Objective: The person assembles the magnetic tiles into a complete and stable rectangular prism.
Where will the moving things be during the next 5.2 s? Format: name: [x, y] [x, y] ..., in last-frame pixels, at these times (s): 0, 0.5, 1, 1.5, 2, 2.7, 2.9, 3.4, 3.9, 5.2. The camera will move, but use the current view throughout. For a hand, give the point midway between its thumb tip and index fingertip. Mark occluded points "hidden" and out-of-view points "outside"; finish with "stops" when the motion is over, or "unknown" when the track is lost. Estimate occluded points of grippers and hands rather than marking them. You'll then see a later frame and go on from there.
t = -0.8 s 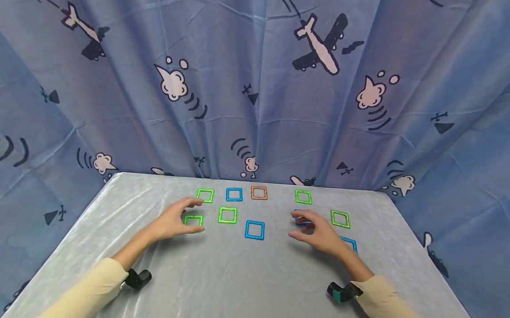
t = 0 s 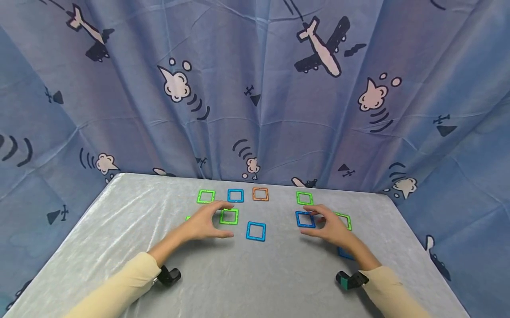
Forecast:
blue square magnetic tile: [305, 220] [305, 220] [305, 220] [305, 220] [305, 220] [305, 220] [305, 221] [301, 223] [291, 227] [283, 228]
left hand: [243, 220] [258, 224] [262, 227] [262, 228] [264, 230] [265, 230] [265, 229] [269, 226] stops
right hand: [311, 218] [317, 217] [315, 218] [314, 219] [314, 219] [314, 220] [314, 220] [309, 224] [299, 226] [291, 229]

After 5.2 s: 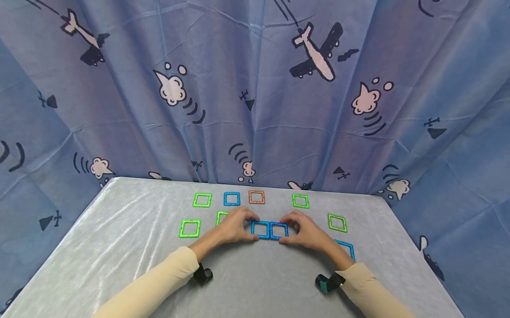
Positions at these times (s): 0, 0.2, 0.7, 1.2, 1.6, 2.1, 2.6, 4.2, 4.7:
left hand: [268, 229] [269, 230] [265, 229] [230, 227] [213, 233] [205, 226] [220, 220] [232, 220] [233, 218]

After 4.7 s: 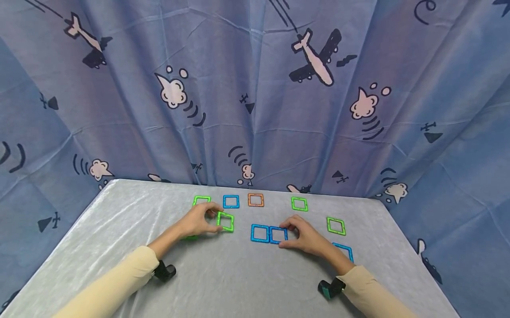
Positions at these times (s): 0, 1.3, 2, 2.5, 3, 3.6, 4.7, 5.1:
green square magnetic tile: [226, 222] [238, 221] [241, 224] [240, 225] [242, 226] [245, 227] [248, 226] [250, 226]
left hand: [232, 220] [244, 219] [249, 221] [249, 223] [251, 224] [254, 226] [260, 223] [260, 223]

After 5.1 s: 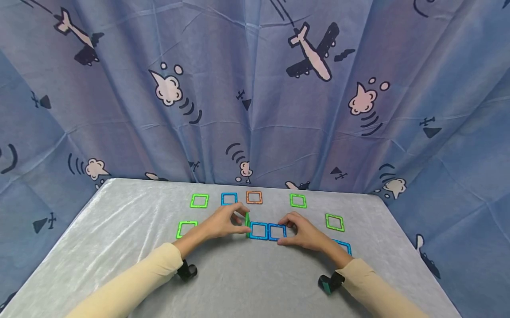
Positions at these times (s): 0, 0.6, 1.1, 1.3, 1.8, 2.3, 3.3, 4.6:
right hand: [286, 233] [286, 233] [285, 232] [285, 232] [307, 233] [330, 235] [349, 257] [346, 252]

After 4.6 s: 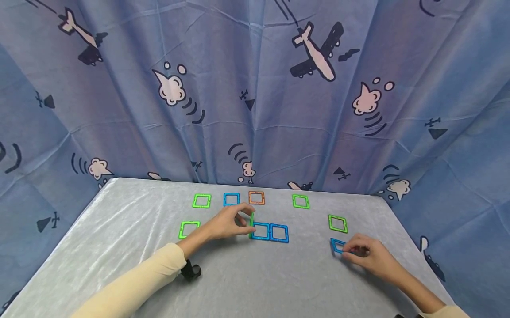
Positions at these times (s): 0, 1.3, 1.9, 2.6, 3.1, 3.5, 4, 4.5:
blue square magnetic tile: [340, 248] [306, 236] [287, 239] [279, 238] [273, 238] [266, 239] [260, 238] [260, 236]
right hand: [350, 253] [318, 234] [299, 233] [292, 232] [286, 234] [279, 234] [273, 232] [272, 231]

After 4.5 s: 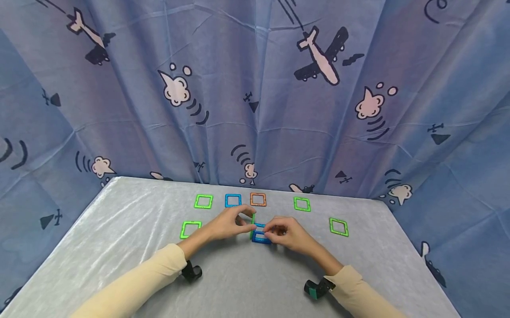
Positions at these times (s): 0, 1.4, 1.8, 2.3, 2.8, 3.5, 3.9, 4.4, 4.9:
right hand: [273, 233] [278, 231] [296, 228] [317, 230] [333, 232] [354, 231] [354, 230] [350, 233] [350, 234]

